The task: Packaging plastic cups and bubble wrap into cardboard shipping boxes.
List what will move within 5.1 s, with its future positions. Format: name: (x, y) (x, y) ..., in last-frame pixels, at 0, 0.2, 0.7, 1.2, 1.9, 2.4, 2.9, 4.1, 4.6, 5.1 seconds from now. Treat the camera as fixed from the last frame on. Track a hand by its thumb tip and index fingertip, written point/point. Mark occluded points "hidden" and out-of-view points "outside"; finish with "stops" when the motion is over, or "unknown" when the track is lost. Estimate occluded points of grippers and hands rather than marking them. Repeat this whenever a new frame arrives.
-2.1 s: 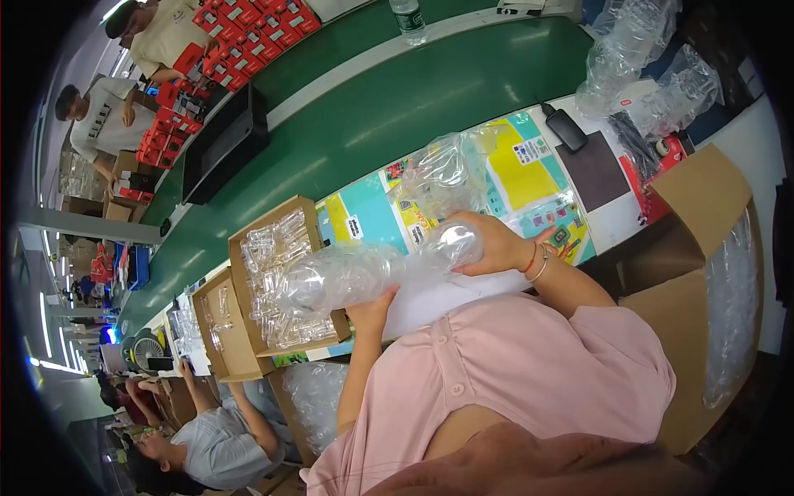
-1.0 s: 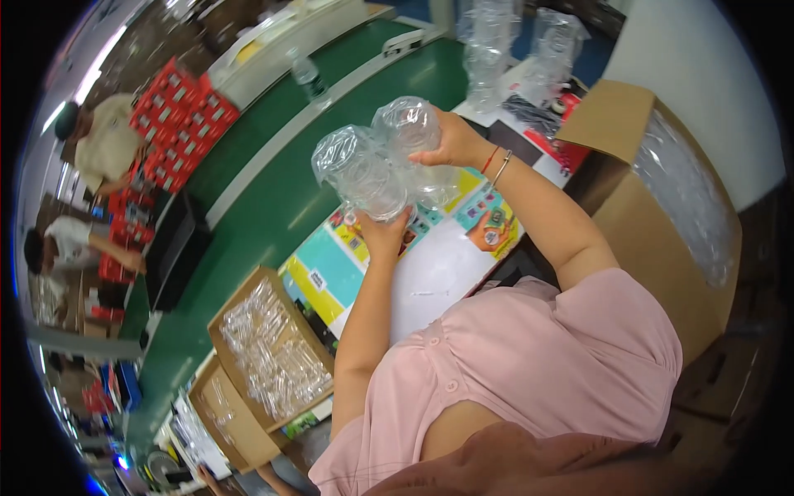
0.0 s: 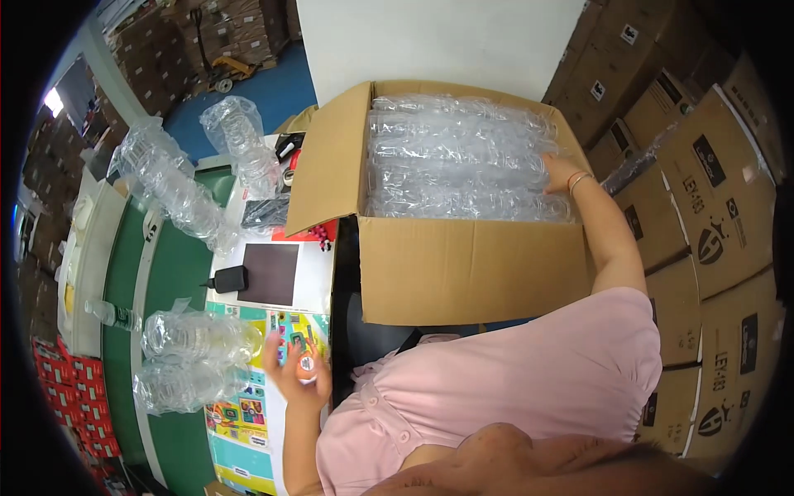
long sleeve of clear cups: (459, 167) (458, 165) (538, 63) (346, 251) (418, 244) (384, 214) (148, 389) (191, 491) (232, 476) outside
stack of clear cups in plastic: hidden hidden hidden hidden hidden hidden hidden hidden (160, 436) (254, 415)
left hand: (311, 358)/(294, 344) (370, 313)/(367, 286) (473, 139)/(439, 47) (407, 276)/(311, 232) (407, 349)/(422, 308) (449, 364)/(410, 275) (285, 429)/(222, 443) (260, 475)/outside (271, 493)/outside unknown
right hand: (547, 189)/(543, 160) (548, 183)/(541, 160) (498, 107)/(464, 101) (401, 122)/(406, 142) (403, 102)/(373, 117) outside/(266, 33) unknown

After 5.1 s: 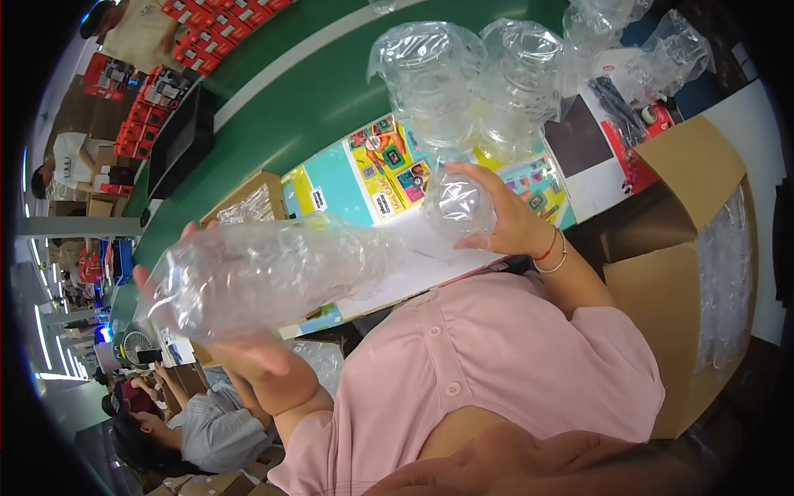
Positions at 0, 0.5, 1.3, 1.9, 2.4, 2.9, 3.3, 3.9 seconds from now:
long sleeve of clear cups: (267, 273) (269, 306) (263, 329) (268, 300) (274, 282) stops
stack of clear cups in plastic: (459, 207) (460, 201) (505, 153) (561, 149) (576, 146) (586, 144) (506, 135) (446, 207)
left hand: (287, 351)/(148, 249) (174, 439)/(119, 281) (120, 271)/(141, 213) (149, 379)/(117, 305) (474, 263)/(471, 226) (457, 235)/(459, 219) (442, 455)/(452, 419) outside/(379, 494)
right hand: (461, 246)/(465, 163) (496, 262)/(505, 196) (626, 104)/(617, 73) (644, 58)/(635, 41) (630, 60)/(619, 42) (609, 73)/(615, 47) (564, 31)/(572, 25) (490, 189)/(488, 176)

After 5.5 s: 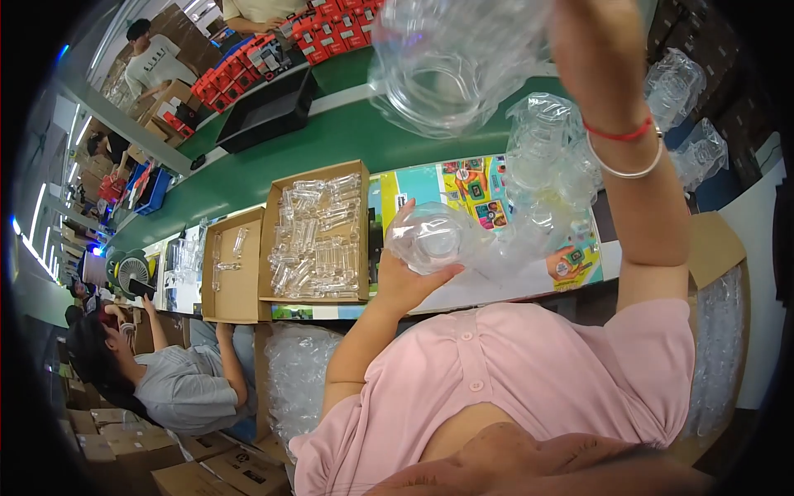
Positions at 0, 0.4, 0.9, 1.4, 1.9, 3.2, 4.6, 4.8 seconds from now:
long sleeve of clear cups: (429, 238) (437, 235) (357, 200) (297, 224) (428, 228) (388, 174) (437, 168) (437, 168)
stack of clear cups in plastic: (527, 236) (527, 236) (527, 236) (527, 236) (527, 236) (460, 165) (481, 164) (481, 164)
small stack of clear cups: (453, 62) (449, 190) (451, 183) (449, 196) (449, 196) hidden hidden hidden
left hand: (462, 271)/(410, 203) (462, 271)/(429, 211) (327, 222)/(329, 180) (237, 246)/(256, 204) (455, 266)/(436, 227) (428, 211)/(395, 181) (516, 301)/(538, 276) (505, 297)/(530, 278)
right hand: outside (463, 190)/(442, 159) (476, 178)/(452, 156) (487, 210)/(452, 179) (597, 227)/(601, 173) (445, 192)/(467, 143) (697, 427)/(708, 426) (693, 426)/(706, 423)

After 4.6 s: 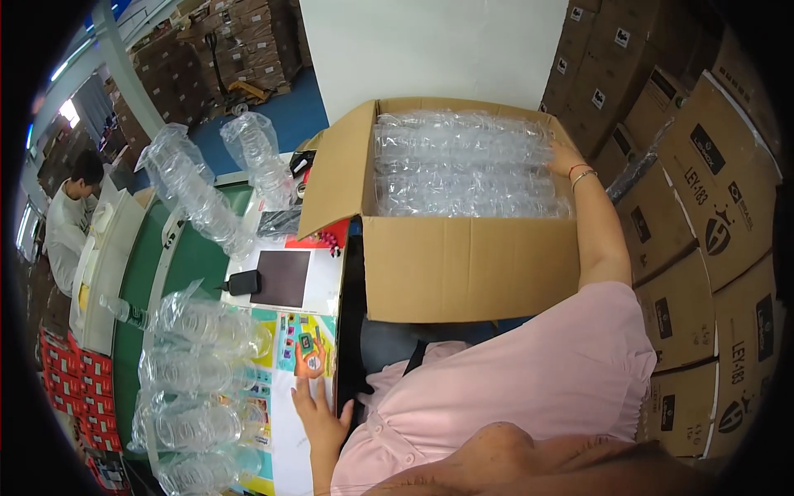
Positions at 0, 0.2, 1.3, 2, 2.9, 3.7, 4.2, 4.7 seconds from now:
long sleeve of clear cups: (465, 151) (466, 153) (406, 129) (390, 282) (239, 429) (271, 324) (277, 329) (203, 290)
left hand: (342, 406)/(316, 385) (343, 405)/(326, 380) (417, 140)/(379, 110) (391, 308)/(323, 305) (179, 404)/(146, 440) (153, 248)/(92, 295) (157, 250)/(96, 296) (219, 256)/(150, 284)
right hand: (548, 163)/(551, 146) (546, 167)/(548, 147) (448, 108)/(438, 110) (432, 157)/(428, 163) (303, 344)/(303, 351) (520, 243)/(494, 218) (520, 246)/(495, 224) (387, 216)/(350, 169)

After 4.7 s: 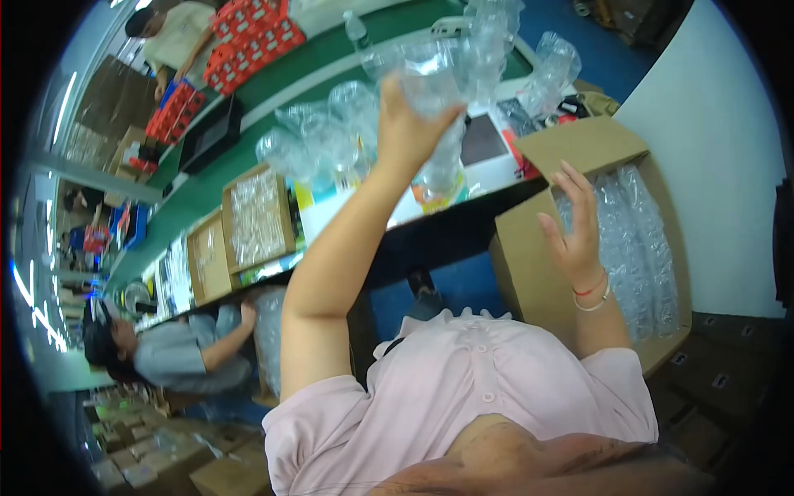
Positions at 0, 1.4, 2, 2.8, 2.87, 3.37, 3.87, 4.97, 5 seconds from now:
long sleeve of clear cups: (434, 112) (442, 53) (428, 143) (435, 151) (436, 150) (424, 130) (424, 128) (429, 82) (430, 80)
small stack of wrapped clear cups: hidden hidden (505, 74) (476, 130) stops
left hand: (462, 109)/(410, 75) (433, 164)/(412, 113) (432, 168)/(421, 124) (441, 169)/(429, 127) (442, 169)/(429, 127) (441, 167)/(419, 124) (441, 164)/(416, 119) (442, 152)/(401, 104) (443, 151)/(403, 103)
right hand: (545, 211)/(562, 173) outside (497, 49)/(508, 13) (474, 126)/(462, 90) (469, 120)/(454, 83) (440, 139)/(413, 92) (439, 138)/(415, 87) (438, 49)/(434, 23) (439, 45)/(435, 20)

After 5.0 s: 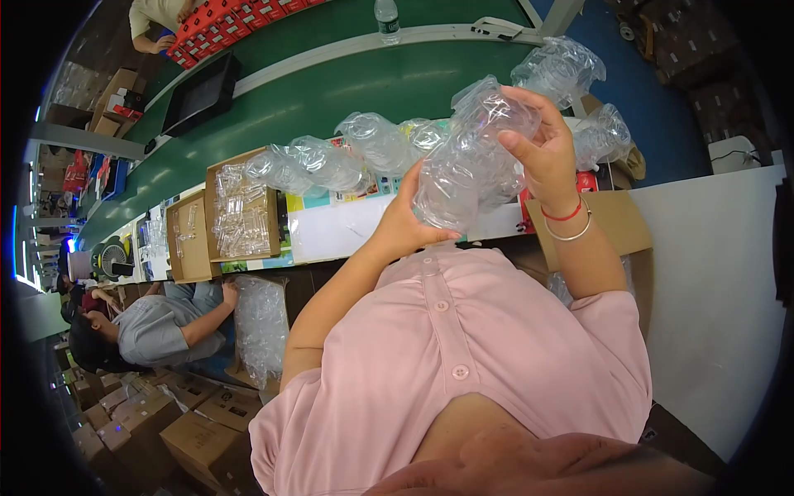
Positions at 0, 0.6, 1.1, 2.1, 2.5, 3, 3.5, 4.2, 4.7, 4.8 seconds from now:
long sleeve of clear cups: (466, 162) (428, 173) (413, 197) (408, 166) (409, 127) (378, 129) (389, 135) (449, 138) (582, 142) (578, 141)
left hand: (456, 239)/(424, 158) (423, 237)/(400, 167) (414, 238)/(396, 171) (400, 229)/(377, 171) (412, 219)/(347, 149) (417, 206)/(372, 148) (417, 198)/(356, 146) (441, 220)/(399, 153) (459, 234)/(436, 158) (480, 221)/(464, 146)
right hand: (496, 142)/(499, 92) (635, 36)/outside (507, 127)/(482, 90) outside (449, 71)/(458, 19) (418, 161)/(430, 108) (445, 171)/(436, 159) (475, 144)/(499, 60) (649, 142)/(671, 120) (650, 137)/(668, 118)

